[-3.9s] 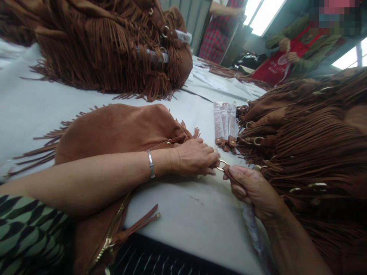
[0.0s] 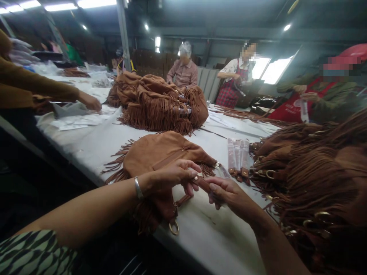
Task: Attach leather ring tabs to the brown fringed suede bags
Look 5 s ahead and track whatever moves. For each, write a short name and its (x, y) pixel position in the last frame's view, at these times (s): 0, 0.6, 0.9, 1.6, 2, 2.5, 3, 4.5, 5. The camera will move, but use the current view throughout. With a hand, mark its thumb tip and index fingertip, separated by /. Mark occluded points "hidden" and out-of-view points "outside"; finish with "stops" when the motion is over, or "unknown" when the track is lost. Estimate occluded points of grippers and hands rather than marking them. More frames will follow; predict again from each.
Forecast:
brown fringed suede bag: (158, 158) (158, 158) (158, 162) (170, 159) (170, 157) (168, 158) stops
plastic-wrapped leather strap: (222, 182) (222, 190) (224, 187) (224, 175) (220, 173) (217, 166) (209, 164) hidden (217, 166)
left hand: (202, 175)/(204, 173) (172, 225)/(187, 215) (171, 222)/(178, 214) (195, 174)/(201, 177) (194, 164)/(201, 172) (195, 170)/(199, 178) (195, 165)/(196, 172) (196, 179)/(192, 181) (194, 184)/(188, 185)
right hand: (208, 183)/(199, 184) (194, 193)/(201, 206) (201, 190)/(201, 200) (220, 175)/(216, 185) (214, 174)/(210, 183) (212, 174)/(212, 180) (204, 165)/(211, 176) unknown

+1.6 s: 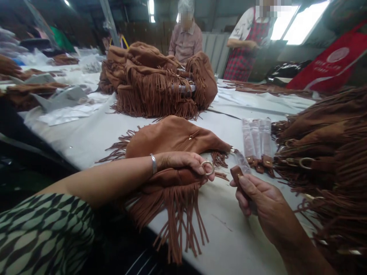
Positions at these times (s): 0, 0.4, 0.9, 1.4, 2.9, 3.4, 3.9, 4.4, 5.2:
brown fringed suede bag: (169, 153) (169, 150) (166, 151) (166, 150) (164, 149) (163, 150) (163, 150) (161, 148) (162, 146)
plastic-wrapped leather strap: (248, 176) (241, 173) (236, 164) (223, 161) hidden (235, 163) (229, 161) (223, 159) (217, 154)
left hand: (203, 173)/(211, 176) (201, 159)/(211, 169) (202, 169)/(208, 179) (202, 160)/(204, 170) (204, 180)/(200, 182) (202, 187)/(195, 187) (201, 190)/(195, 190) (198, 178)/(200, 184) (196, 157)/(201, 161)
right hand: (239, 174)/(233, 186) (230, 171)/(224, 183) (227, 173)/(228, 181) (216, 160)/(226, 175) unknown

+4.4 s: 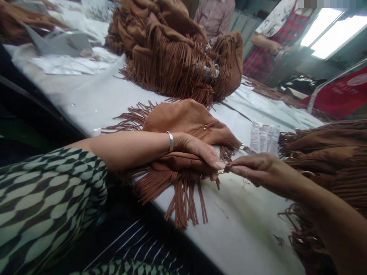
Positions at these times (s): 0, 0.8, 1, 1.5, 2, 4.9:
plastic-wrapped leather strap: (252, 158) (248, 154) (241, 150) (238, 151) (240, 153) hidden
left hand: (222, 170)/(218, 176) (223, 150)/(224, 155) (227, 141)/(227, 155) (226, 152)/(223, 163) (224, 151)/(221, 162) unknown
right hand: (230, 171)/(226, 175) (228, 159)/(222, 166) (235, 157)/(229, 162) (234, 156)/(239, 163) (230, 159)/(226, 170) unknown

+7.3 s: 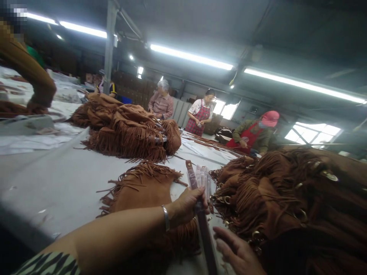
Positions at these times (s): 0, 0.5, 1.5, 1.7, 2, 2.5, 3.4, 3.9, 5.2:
brown fringed suede bag: (146, 202) (146, 202) (146, 200) (146, 213) (149, 220) (146, 223) stops
plastic-wrapped leather strap: (202, 222) (208, 218) (201, 207) (202, 212) (201, 215) (194, 207) (192, 209) (195, 208) (200, 213)
right hand: (216, 233)/(210, 227) (196, 177)/(193, 175) (199, 183)/(196, 190) (200, 181)/(197, 187) (198, 181)/(198, 187) (187, 182)/(186, 189) (184, 183)/(184, 190) (183, 180)/(185, 188) (186, 192)/(185, 194)

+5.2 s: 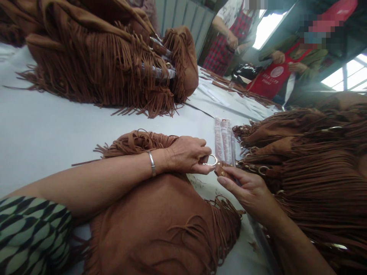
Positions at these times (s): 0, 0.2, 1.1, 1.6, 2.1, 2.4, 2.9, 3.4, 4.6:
plastic-wrapped leather strap: (258, 233) (259, 233) (250, 228) (238, 228) (225, 231) (225, 234) (238, 223) (233, 223) (237, 229)
left hand: (211, 167)/(201, 159) (208, 168)/(200, 162) (208, 172)/(200, 164) (206, 177)/(201, 168) (207, 177)/(201, 167) (204, 178)/(201, 169) (211, 186)/(204, 168) (207, 176)/(201, 169) (210, 160)/(199, 156)
right hand: (219, 176)/(215, 175) (217, 180)/(213, 177) (214, 180)/(219, 183) (211, 177)/(217, 183) (209, 177)/(212, 181) (208, 175)/(211, 179) (215, 167)/(218, 174) (215, 169)/(218, 176) (219, 155)/(217, 160)

